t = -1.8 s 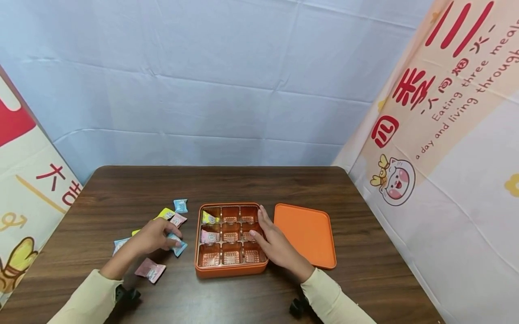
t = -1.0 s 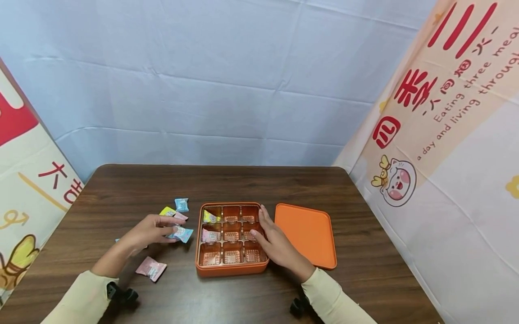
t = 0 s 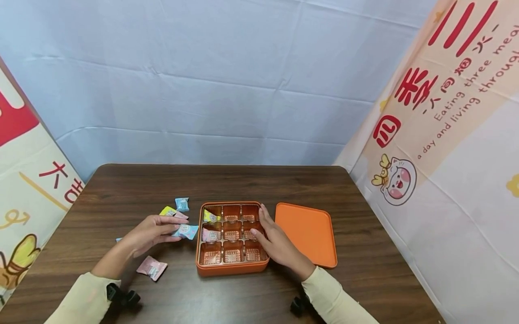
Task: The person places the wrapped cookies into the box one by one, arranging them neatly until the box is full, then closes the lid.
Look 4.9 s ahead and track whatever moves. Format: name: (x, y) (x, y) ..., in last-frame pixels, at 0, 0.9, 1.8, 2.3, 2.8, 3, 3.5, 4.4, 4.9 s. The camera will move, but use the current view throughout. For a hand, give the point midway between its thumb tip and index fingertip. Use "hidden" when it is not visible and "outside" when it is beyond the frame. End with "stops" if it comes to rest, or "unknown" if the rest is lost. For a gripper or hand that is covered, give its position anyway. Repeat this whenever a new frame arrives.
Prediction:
blue wrapped cookie: (187, 231) (187, 233) (193, 236) (195, 241) (199, 245) (199, 247) (201, 248) (206, 253) (207, 255)
left hand: (190, 224) (190, 226) (195, 229) (197, 234) (201, 238) (201, 239) (202, 240) (205, 243) (206, 244)

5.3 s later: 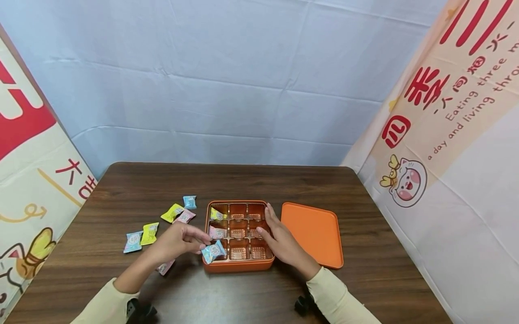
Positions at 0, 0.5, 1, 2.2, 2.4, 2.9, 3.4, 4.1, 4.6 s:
left hand: (213, 243) (214, 241) (212, 240) (185, 243) (178, 244) (170, 249) (167, 253) (170, 257) (170, 264)

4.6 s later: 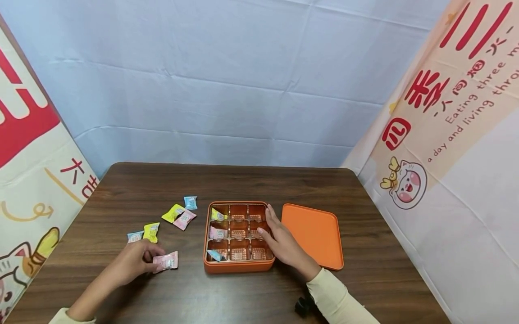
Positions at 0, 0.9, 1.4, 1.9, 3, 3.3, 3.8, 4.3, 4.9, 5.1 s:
pink wrapped cookie: (165, 262) (166, 256) (167, 255) (169, 253) (175, 245) (178, 244) (181, 242) (185, 240) (190, 237) (192, 236)
left hand: (171, 264) (172, 255) (174, 253) (175, 251) (178, 245) (181, 244) (182, 243) (186, 241) (189, 237) (190, 237)

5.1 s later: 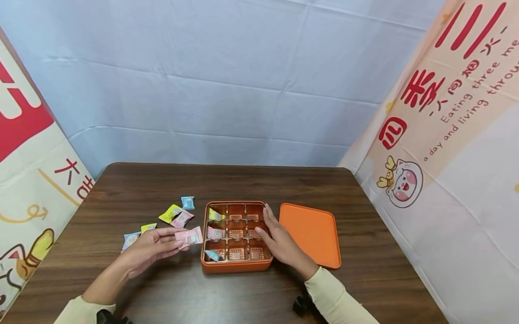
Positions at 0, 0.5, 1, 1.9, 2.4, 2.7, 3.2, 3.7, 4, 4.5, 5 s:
pink wrapped cookie: (189, 237) (194, 235) (198, 232) (209, 230) (214, 229) (219, 228) (223, 228) (226, 229) (228, 229) (231, 228) (234, 228)
left hand: (188, 237) (191, 233) (198, 231) (210, 226) (215, 226) (218, 225) (224, 225) (227, 226) (229, 224) (233, 224) (236, 223)

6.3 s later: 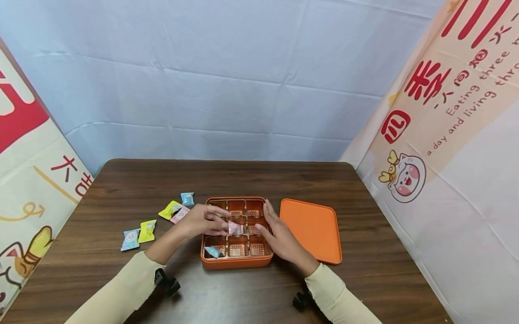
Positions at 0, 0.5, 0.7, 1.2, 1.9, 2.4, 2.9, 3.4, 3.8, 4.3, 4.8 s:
left hand: (234, 220) (228, 215) (223, 212) (215, 210) (202, 209) (192, 209) (183, 205) (180, 204) (180, 206) (184, 209) (185, 210)

